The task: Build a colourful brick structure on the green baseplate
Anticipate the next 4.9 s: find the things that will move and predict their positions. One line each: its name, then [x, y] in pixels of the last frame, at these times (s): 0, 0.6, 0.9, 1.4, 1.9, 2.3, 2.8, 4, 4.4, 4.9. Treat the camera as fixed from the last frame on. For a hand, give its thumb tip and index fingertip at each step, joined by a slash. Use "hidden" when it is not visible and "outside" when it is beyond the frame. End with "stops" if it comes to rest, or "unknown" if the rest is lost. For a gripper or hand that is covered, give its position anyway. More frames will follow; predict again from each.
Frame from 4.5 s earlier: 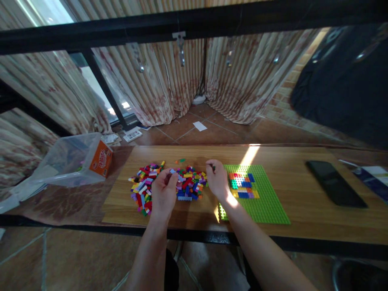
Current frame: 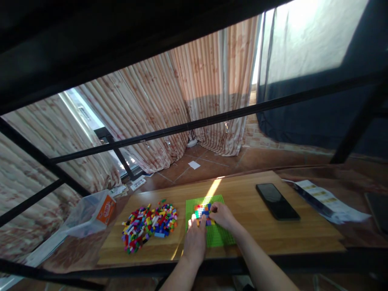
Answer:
left hand: [200, 231]/[203, 217] [202, 234]/[204, 217] [199, 240]/[201, 223] [184, 254]/[188, 241] [140, 253]/[139, 243] [134, 250]/[131, 240] [132, 246]/[133, 242] [145, 229]/[147, 227] [165, 222]/[166, 223] [178, 216]/[180, 222]
right hand: [213, 216]/[212, 215] [212, 215]/[212, 216] [214, 212]/[214, 212] [219, 214]/[217, 213] [219, 217]/[217, 216] [221, 217]/[219, 216] [221, 217]/[220, 215] [220, 216]/[219, 215] [182, 227]/[180, 215] [176, 222]/[174, 223]

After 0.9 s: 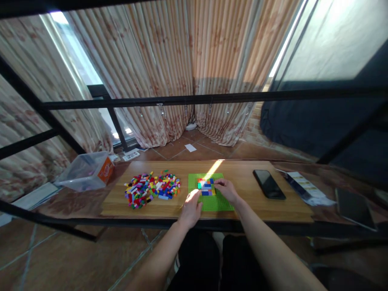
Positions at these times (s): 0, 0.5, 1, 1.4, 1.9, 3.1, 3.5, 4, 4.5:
pale pink brick: hidden hidden hidden hidden hidden hidden [180, 185] [186, 185] [188, 189]
left hand: [199, 205]/[203, 192] [186, 213]/[191, 204] [144, 209]/[143, 200] [139, 205]/[135, 198] [136, 203]/[136, 200] [150, 190]/[151, 189] [172, 186]/[172, 187] [184, 183]/[185, 188] [186, 185]/[187, 187]
right hand: [215, 186]/[215, 186] [219, 188]/[216, 187] [219, 190]/[217, 190] [220, 190]/[217, 190] [220, 190]/[218, 190] [219, 189]/[218, 189] [191, 191]/[189, 181] [184, 187]/[181, 188] [188, 181]/[187, 183]

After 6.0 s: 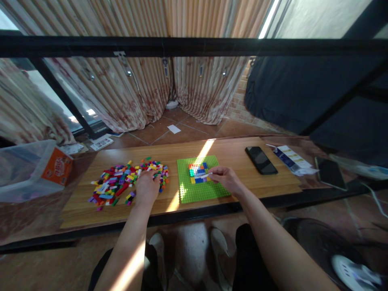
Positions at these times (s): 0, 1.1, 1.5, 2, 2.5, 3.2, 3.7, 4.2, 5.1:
small purple brick: hidden hidden hidden hidden hidden [174, 177] [172, 181] [165, 180] [161, 180]
left hand: [159, 175]/[157, 172] [198, 184]/[198, 177] [198, 185]/[198, 179] [193, 180]/[193, 178] [176, 171]/[184, 173] [174, 179]/[172, 179] [173, 178]/[172, 179] [159, 180]/[158, 178] [162, 180]/[162, 180]
right hand: [208, 176]/[208, 175] [206, 171]/[209, 173] [201, 172]/[209, 172] [201, 172]/[209, 173] [201, 165]/[200, 172] [175, 176]/[175, 179] [171, 174]/[173, 180] [167, 176]/[168, 182] [160, 175]/[162, 181]

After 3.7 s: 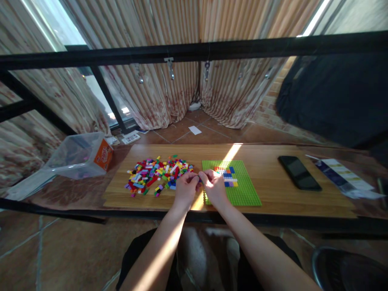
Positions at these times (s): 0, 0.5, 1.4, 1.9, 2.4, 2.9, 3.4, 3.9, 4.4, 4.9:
long red brick: hidden hidden [173, 168] [173, 168] [175, 171] [177, 169] [205, 171] [238, 179] [229, 180] [229, 180]
small purple brick: [199, 179] [191, 178] [189, 177] hidden hidden hidden hidden hidden hidden hidden
left hand: [201, 177]/[200, 178] [186, 177]/[185, 174] [190, 177]/[190, 177] [171, 177]/[174, 174] [177, 175]/[176, 173] [176, 170]/[175, 172] [201, 174]/[203, 178] [214, 179]/[216, 181] [222, 180]/[224, 180] [228, 179]/[224, 183]
right hand: [200, 172]/[200, 179] [193, 174]/[192, 180] [189, 172]/[189, 178] [187, 173]/[187, 174] [190, 173]/[189, 173] [193, 175]/[191, 175] [205, 173]/[200, 171] [243, 179]/[241, 181] [235, 182]/[234, 182] [234, 180]/[236, 181]

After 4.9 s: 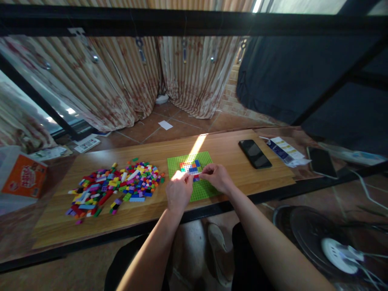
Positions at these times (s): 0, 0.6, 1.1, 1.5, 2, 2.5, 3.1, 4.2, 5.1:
long light blue brick: [137, 200] [137, 200] [137, 200] [137, 200] [137, 201] [155, 182] [196, 179] stops
left hand: [193, 176]/[191, 180] [189, 174]/[190, 180] [144, 179]/[148, 177] [132, 205]/[138, 200] [138, 202]/[143, 199] [156, 186]/[157, 185] [193, 181]/[197, 179] [194, 178]/[192, 171] [175, 178]/[175, 167]
right hand: [200, 175]/[202, 176] [200, 173]/[204, 175] [204, 162]/[207, 170] [193, 167]/[196, 176] [194, 167]/[198, 175] [203, 161]/[204, 168] [204, 167]/[205, 173] [199, 172]/[204, 178] [203, 167]/[207, 177]

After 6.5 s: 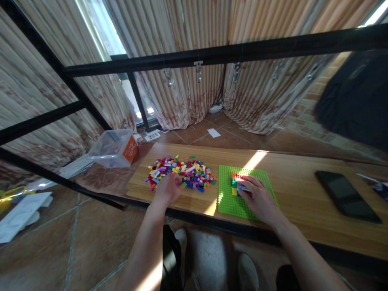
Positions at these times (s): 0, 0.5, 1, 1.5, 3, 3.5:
left hand: [181, 186]/[182, 182] [181, 183]/[181, 182] [227, 189]/[228, 188] [236, 189]/[238, 187] [227, 188]/[230, 178] [190, 174]/[192, 171]
right hand: [240, 190]/[235, 184] [240, 187]/[237, 184] [254, 180]/[249, 180] [257, 182]/[252, 182] [249, 181]/[250, 177] [250, 179]/[245, 179]

